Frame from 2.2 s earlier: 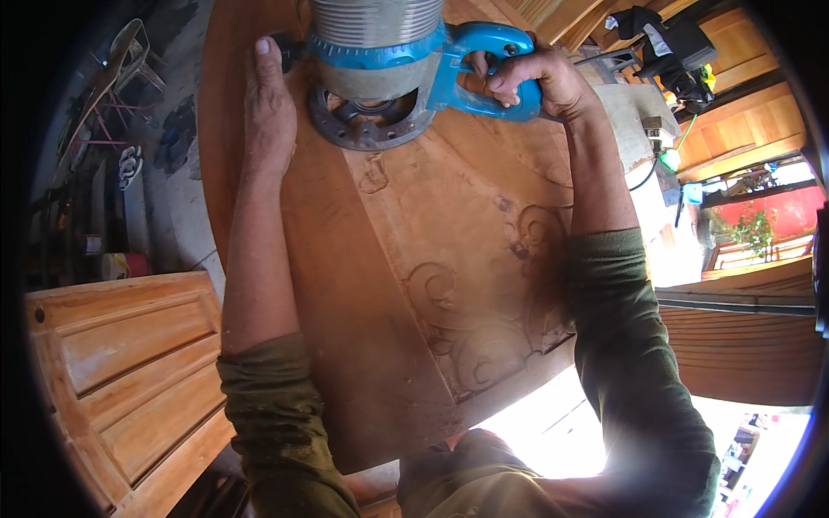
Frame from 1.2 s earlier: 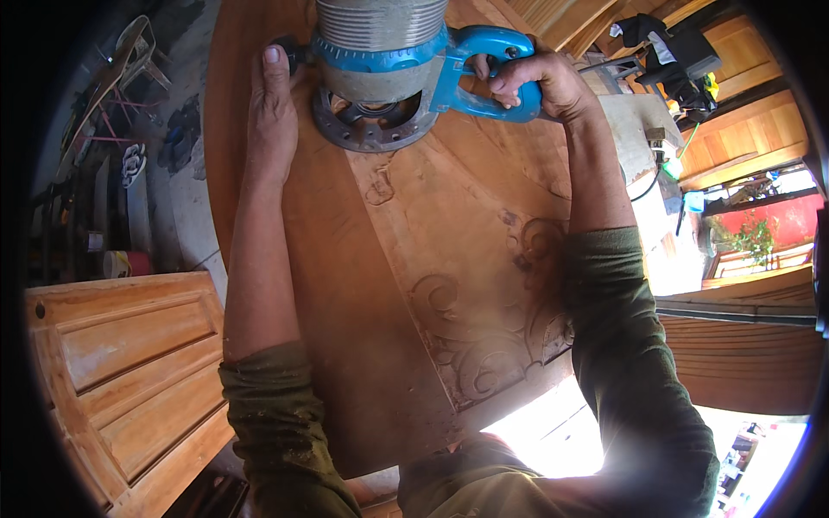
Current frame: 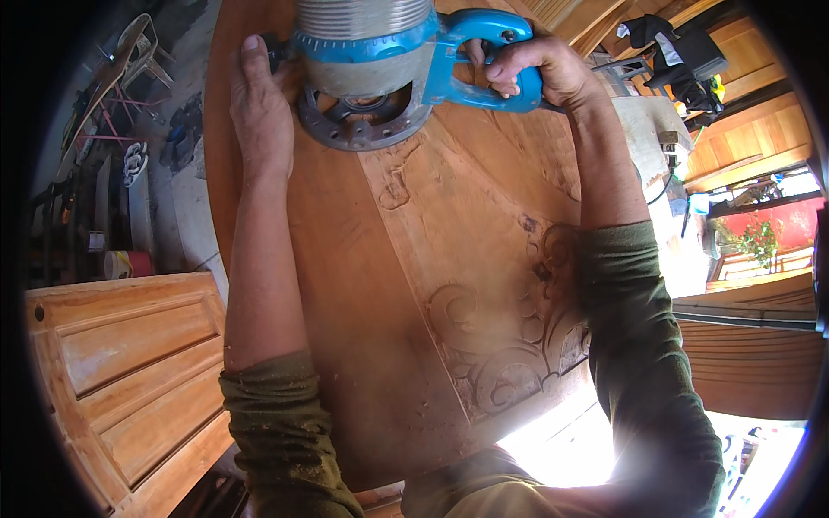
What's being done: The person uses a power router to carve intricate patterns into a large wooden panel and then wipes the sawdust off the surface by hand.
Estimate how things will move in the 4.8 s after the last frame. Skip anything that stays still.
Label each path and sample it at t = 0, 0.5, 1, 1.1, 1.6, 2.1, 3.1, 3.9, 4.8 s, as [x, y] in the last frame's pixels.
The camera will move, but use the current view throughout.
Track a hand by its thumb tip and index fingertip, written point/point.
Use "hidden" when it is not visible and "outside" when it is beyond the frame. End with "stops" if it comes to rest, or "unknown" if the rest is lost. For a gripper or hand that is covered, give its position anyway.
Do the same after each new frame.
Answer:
blue and silver power router: [367, 49] [359, 49] [372, 46] [376, 43] [391, 39] [388, 36] [359, 50] [365, 41] [391, 33]
left hand: [249, 43]/[253, 48] [242, 46]/[245, 52] [257, 38]/[255, 50] [261, 33]/[261, 46] [278, 26]/[281, 30] [281, 26]/[279, 31] [248, 38]/[248, 42] [255, 31]/[250, 39] [281, 21]/[293, 20]
right hand: [493, 74]/[482, 67] [487, 71]/[484, 71] [501, 74]/[487, 57] [506, 73]/[488, 59] [518, 68]/[501, 62] [514, 66]/[497, 59] [492, 68]/[483, 66] [487, 63]/[479, 60] [509, 58]/[507, 59]

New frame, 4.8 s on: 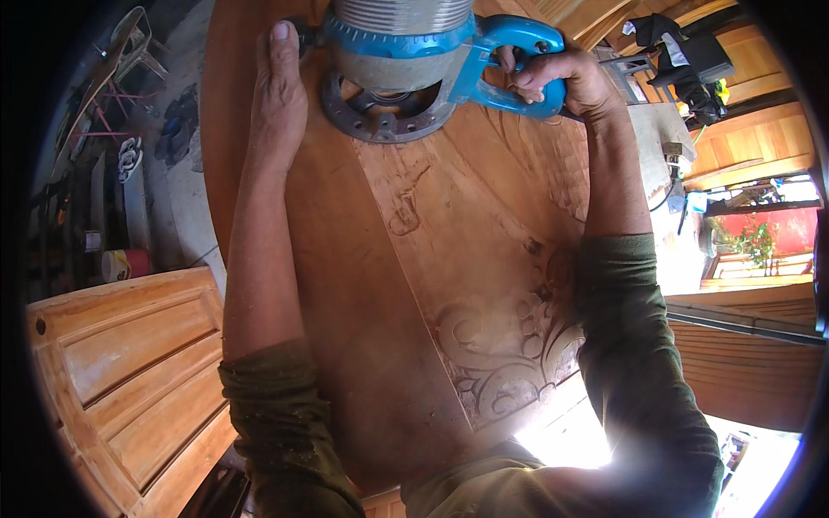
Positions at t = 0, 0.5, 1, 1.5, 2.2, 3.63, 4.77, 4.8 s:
blue and silver power router: [399, 44] [392, 48] [381, 45] [371, 44] [385, 41] [378, 37] [364, 37] [365, 38]
left hand: [279, 30]/[292, 23] [267, 29]/[284, 25] [263, 29]/[270, 25] [248, 37]/[244, 42] [269, 31]/[267, 34] [264, 27]/[259, 32] [250, 24]/[256, 25] [250, 25]/[253, 26]
right hand: [523, 78]/[520, 76] [518, 78]/[517, 77] [509, 78]/[493, 67] [494, 73]/[503, 74] [506, 71]/[510, 72] [504, 69]/[502, 67] [490, 62]/[495, 63] [490, 62]/[496, 63]

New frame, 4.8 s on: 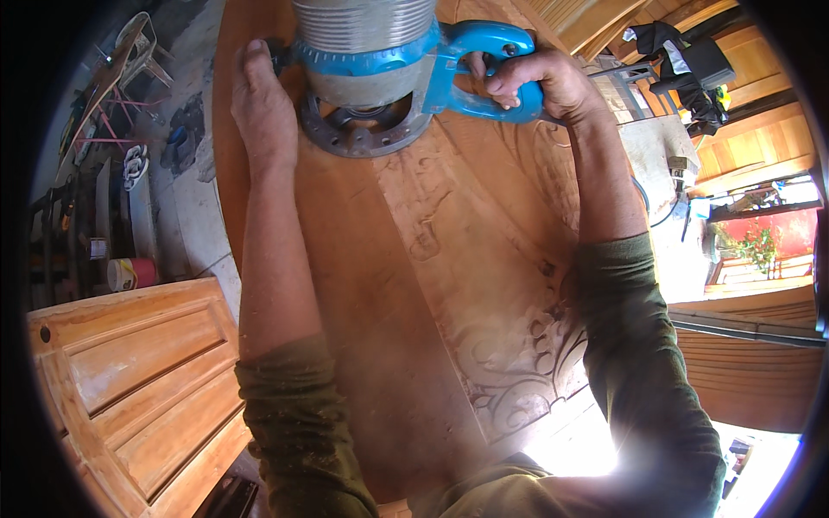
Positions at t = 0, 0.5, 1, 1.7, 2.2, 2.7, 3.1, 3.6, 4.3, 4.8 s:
blue and silver power router: [367, 60] [364, 67] [365, 72] [382, 51] [393, 46] [401, 57] [400, 58] [383, 49] [360, 60] [358, 52]
left hand: [251, 46]/[255, 44] [242, 53]/[254, 45] [245, 59]/[252, 48] [269, 32]/[259, 40] [273, 32]/[266, 39] [287, 36]/[273, 40] [283, 35]/[273, 42] [265, 35]/[265, 41] [241, 48]/[264, 46] [242, 42]/[234, 48]
right hand: [492, 84]/[499, 85] [492, 90]/[501, 92] [497, 92]/[495, 90] [505, 85]/[492, 76] [513, 81]/[505, 77] [523, 91]/[524, 87] [523, 90]/[522, 88] [500, 76]/[507, 78] [485, 78]/[485, 76] [481, 74]/[482, 72]

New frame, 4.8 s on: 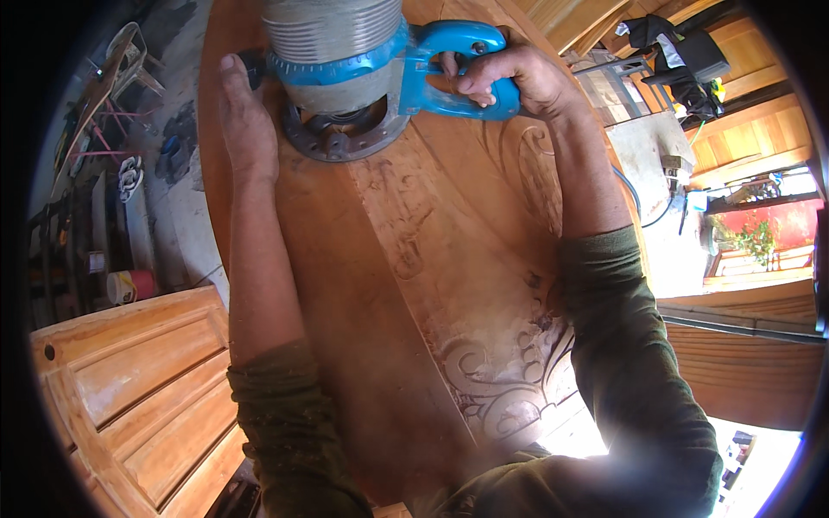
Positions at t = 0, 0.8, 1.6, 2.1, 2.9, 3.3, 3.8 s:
blue and silver power router: [339, 69] [371, 62] [348, 60] [331, 68] [357, 49] [369, 46] [375, 48]
right hand: [464, 86]/[466, 84] [492, 84]/[492, 81] [469, 75]/[472, 73] [458, 78]/[451, 73] [478, 71]/[463, 62] [485, 69]/[489, 70] [492, 72]/[497, 72]

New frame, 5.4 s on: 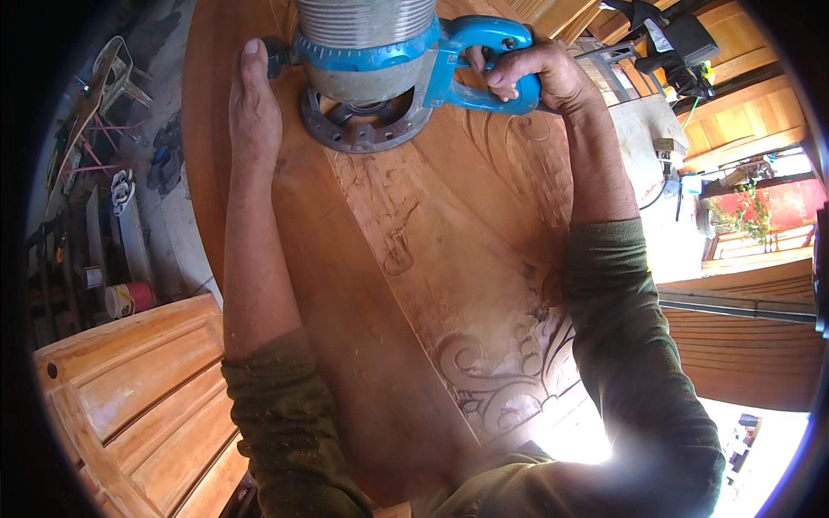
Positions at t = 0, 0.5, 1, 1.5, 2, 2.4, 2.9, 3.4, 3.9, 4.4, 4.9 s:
blue and silver power router: [368, 56] [372, 60] [376, 64] [380, 67] [384, 77] [387, 82] [391, 89] [399, 98] [406, 101] [411, 110] [406, 114]
right hand: [495, 82]/[479, 71] [500, 87]/[483, 76] [499, 88]/[502, 87] [511, 100]/[492, 86] [512, 106]/[509, 100] [520, 116]/[506, 104] [522, 122]/[519, 114] [531, 133]/[524, 123] [534, 134]/[528, 126] [545, 153]/[529, 132] [541, 150]/[523, 129]

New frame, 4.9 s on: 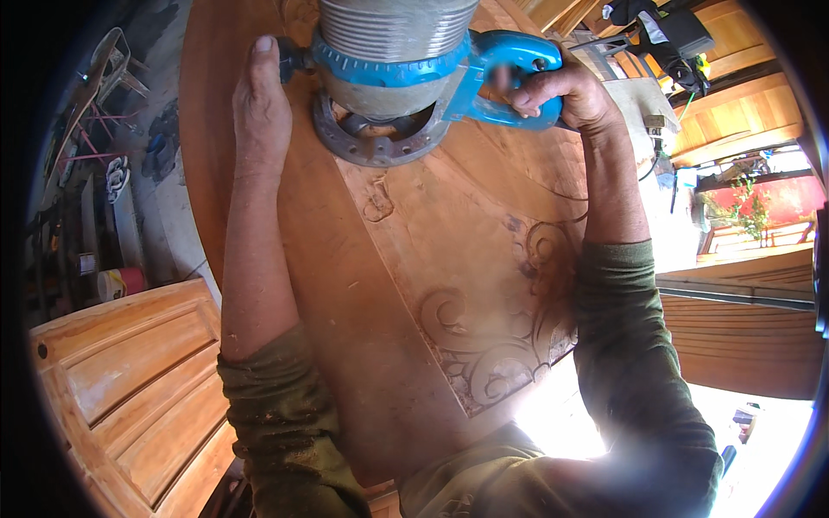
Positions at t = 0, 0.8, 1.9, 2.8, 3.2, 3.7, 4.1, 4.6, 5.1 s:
blue and silver power router: [392, 70] [365, 75] [580, 184] [597, 231] [583, 223] [558, 207] [549, 197] [538, 202] [537, 187]
left hand: [260, 41]/[272, 39] [236, 52]/[249, 49] [413, 154]/[428, 161] [486, 233]/[484, 230] [480, 230]/[482, 235] [460, 220]/[458, 223] [463, 199]/[457, 208] [451, 194]/[442, 202] [464, 179]/[438, 158]
right hand: [523, 101]/[506, 85] [503, 98]/[492, 94] [664, 264]/[630, 204] [667, 270]/[646, 240] [651, 248]/[634, 237] [625, 232]/[606, 227] [610, 222]/[602, 226] [600, 214]/[595, 220] [594, 201]/[590, 212]

